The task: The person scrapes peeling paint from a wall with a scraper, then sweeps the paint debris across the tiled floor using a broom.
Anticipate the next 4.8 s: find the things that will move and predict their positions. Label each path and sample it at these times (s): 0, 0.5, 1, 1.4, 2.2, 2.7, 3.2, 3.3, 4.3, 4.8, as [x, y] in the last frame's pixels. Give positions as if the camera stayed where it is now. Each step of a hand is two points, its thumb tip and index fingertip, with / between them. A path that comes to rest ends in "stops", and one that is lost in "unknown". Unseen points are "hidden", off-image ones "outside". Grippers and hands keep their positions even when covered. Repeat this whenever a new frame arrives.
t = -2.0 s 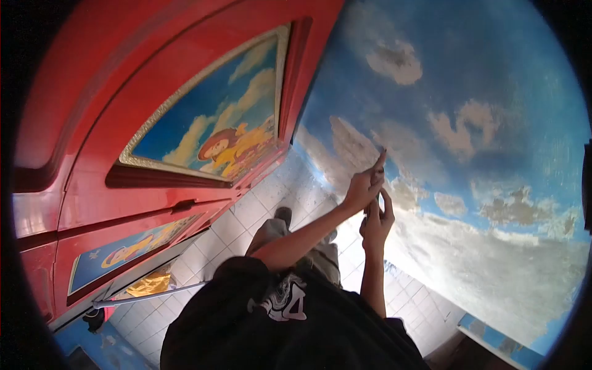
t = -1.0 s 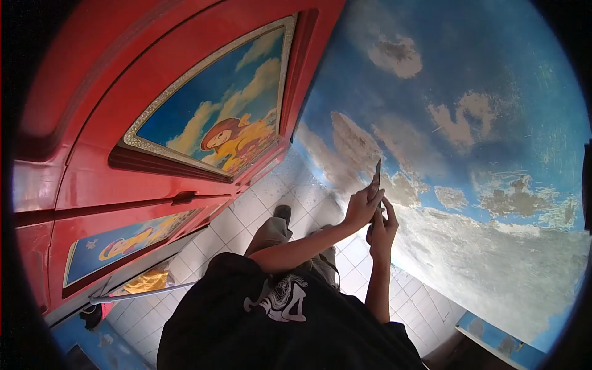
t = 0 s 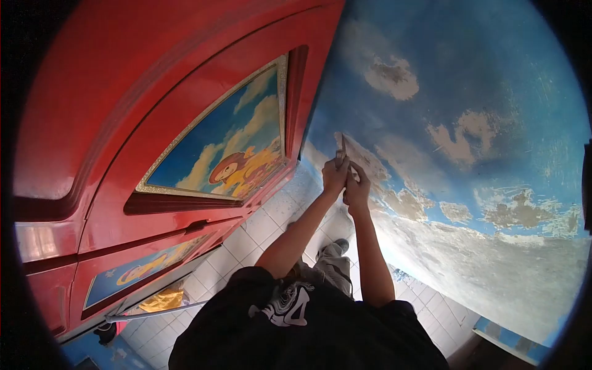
scraper with green and black handle: [345, 164] [339, 161] [338, 166] [330, 153] [371, 230] [364, 259] [460, 277] [520, 292] hidden hidden
small scraper with brown handle: hidden hidden hidden hidden [311, 206] [303, 223] [311, 250] [303, 252] [286, 243] [295, 242]
left hand: [349, 159]/[350, 167] [339, 160]/[341, 163] [336, 160]/[336, 158] [334, 150]/[335, 151] [326, 195]/[329, 191] [318, 220]/[322, 211] [328, 242]/[333, 234] [322, 243]/[328, 235] [300, 233]/[307, 226] [308, 232]/[313, 225]
right hand: [353, 174]/[353, 165] [339, 174]/[341, 166] [339, 172]/[341, 165] [336, 161]/[337, 156] [367, 250]/[382, 233] [369, 273]/[377, 255] [508, 277]/[482, 282] [539, 315]/[526, 311] unknown

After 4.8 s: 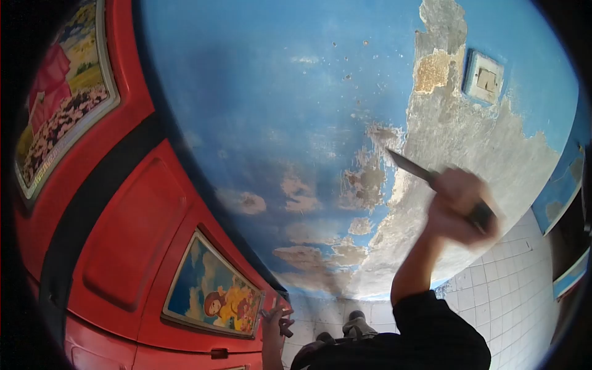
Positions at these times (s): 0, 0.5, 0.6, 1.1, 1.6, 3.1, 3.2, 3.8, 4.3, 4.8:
scraper with green and black handle: [435, 181] [406, 188] [427, 196] [441, 187] [440, 192] [440, 193] [415, 186] [369, 197] [332, 281] [419, 335]
small scraper with brown handle: [278, 324] [273, 324] [274, 323] [280, 324] [284, 328] [297, 327] [295, 327] [281, 332] [289, 331] [293, 324]
left hand: [280, 312]/[282, 308] [276, 312]/[277, 309] [277, 310]/[279, 307] [284, 313]/[287, 309] [290, 315]/[293, 311] [304, 314]/[307, 310] [302, 315]/[305, 311] [286, 321]/[289, 318] [295, 321]/[299, 316] [300, 313]/[304, 310]
right hand: [481, 188]/[448, 191] [464, 196]/[429, 204] [483, 223]/[445, 221] [497, 212]/[462, 211] [487, 201]/[452, 202] [503, 215]/[461, 210] [476, 214]/[434, 209] [420, 215]/[386, 214] [323, 282]/[333, 287] [410, 339]/[418, 341]

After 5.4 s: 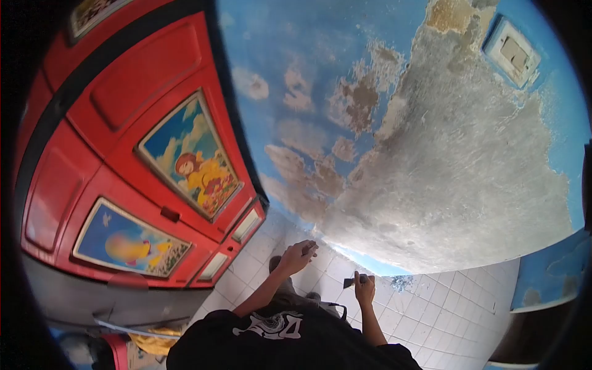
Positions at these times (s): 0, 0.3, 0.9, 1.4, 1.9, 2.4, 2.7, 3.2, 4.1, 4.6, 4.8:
scraper with green and black handle: [357, 280] [357, 293] [359, 288] [331, 287] [332, 212] [323, 203] [319, 206] [310, 194] [288, 228] [348, 253] [393, 256]
small scraper with brown handle: [306, 249] [314, 277] [312, 288] [286, 292] [241, 262] [226, 232] [227, 221] [222, 218] [232, 222] [292, 235] [329, 251]
left hand: [314, 249]/[315, 246] [319, 278]/[318, 276] [316, 291]/[316, 286] [291, 294]/[292, 289] [246, 260]/[248, 257] [229, 230]/[232, 229] [232, 218]/[234, 217] [228, 214]/[231, 214] [240, 222]/[243, 221] [300, 234]/[302, 233] [337, 252]/[339, 251]
right hand: [354, 275]/[358, 280] [366, 291]/[364, 292] [350, 298]/[348, 293] [337, 294]/[334, 290] [332, 220]/[335, 212] [322, 210]/[325, 203] [316, 214]/[321, 206] [306, 204]/[310, 195] [289, 228]/[292, 230] [346, 258]/[343, 253] [387, 272]/[381, 258]

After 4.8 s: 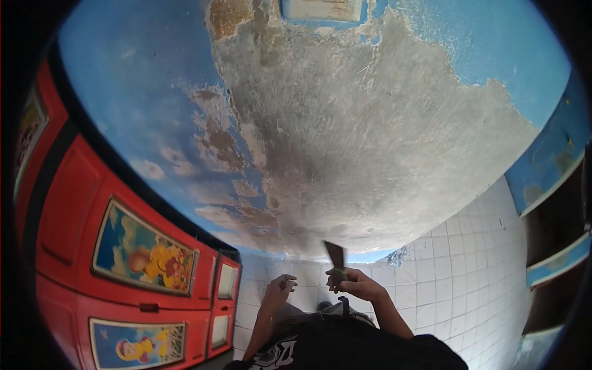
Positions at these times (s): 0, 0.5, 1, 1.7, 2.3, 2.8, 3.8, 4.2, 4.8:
scraper with green and black handle: [338, 265] [429, 239] [357, 287] [371, 257] [492, 225] [369, 275] [373, 272] [357, 289] [405, 231]
small scraper with brown handle: [284, 283] [305, 295] [291, 305] [298, 302] [307, 305] [297, 314] stops
left hand: [291, 281]/[293, 278] [312, 294]/[313, 291] [298, 302]/[300, 298] [304, 300]/[305, 297] [314, 303]/[315, 299] [305, 310]/[306, 306] stops
right hand: [338, 283]/[327, 272] [402, 238]/[399, 230] [353, 289]/[352, 290] [369, 265]/[372, 266] [473, 242]/[483, 208] [367, 285]/[366, 287] [370, 284]/[369, 285] [359, 293]/[358, 296] [395, 252]/[392, 255]

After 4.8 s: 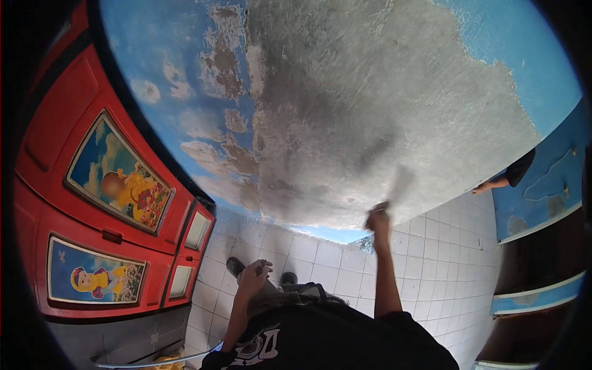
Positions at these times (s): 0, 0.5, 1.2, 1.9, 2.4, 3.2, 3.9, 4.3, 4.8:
scraper with green and black handle: [388, 201] [354, 214] [364, 181] [294, 246] [231, 190] [223, 174] [221, 177] stops
small scraper with brown handle: [259, 269] [258, 272] [254, 275] [254, 257] hidden hidden hidden hidden hidden
left hand: [266, 267]/[270, 264] [266, 270]/[269, 267] [262, 273]/[265, 271] [260, 253]/[263, 250] [234, 188]/[226, 180] [226, 174]/[229, 176] [224, 180]/[225, 184] stops
right hand: [374, 221]/[370, 224] [352, 230]/[357, 227] [375, 190]/[377, 187] [295, 253]/[294, 254] [237, 198]/[235, 193] [223, 179]/[227, 176] [217, 182]/[221, 177] stops

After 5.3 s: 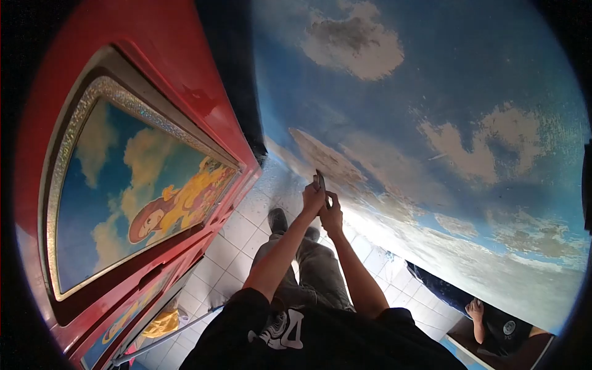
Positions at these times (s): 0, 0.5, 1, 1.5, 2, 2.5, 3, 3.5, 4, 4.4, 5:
scraper with green and black handle: [323, 189] [319, 203] [320, 256] [309, 213] [306, 183] [304, 179] [300, 188] [303, 180] [295, 174] [298, 179] [287, 188]
small scraper with brown handle: hidden [311, 205] [307, 258] [304, 211] [301, 185] [298, 181] [292, 192] [296, 185] [289, 177] [291, 184] [280, 197]
left hand: [322, 187]/[321, 191] [315, 197]/[314, 195] [313, 247]/[311, 238] [314, 210]/[314, 202] [307, 184]/[308, 192] [306, 182]/[307, 187] [302, 190]/[303, 195] [304, 184]/[304, 192] [298, 176]/[301, 182] [301, 184]/[303, 192] [289, 193]/[292, 199]
right hand: [322, 202]/[328, 194] [320, 211]/[321, 205] [322, 260]/[323, 253] [314, 222]/[313, 215] [306, 197]/[307, 190] [306, 194]/[308, 189] [300, 203]/[302, 197] [303, 200]/[306, 195] [298, 191]/[299, 187] [301, 198]/[303, 193] [290, 207]/[290, 203]

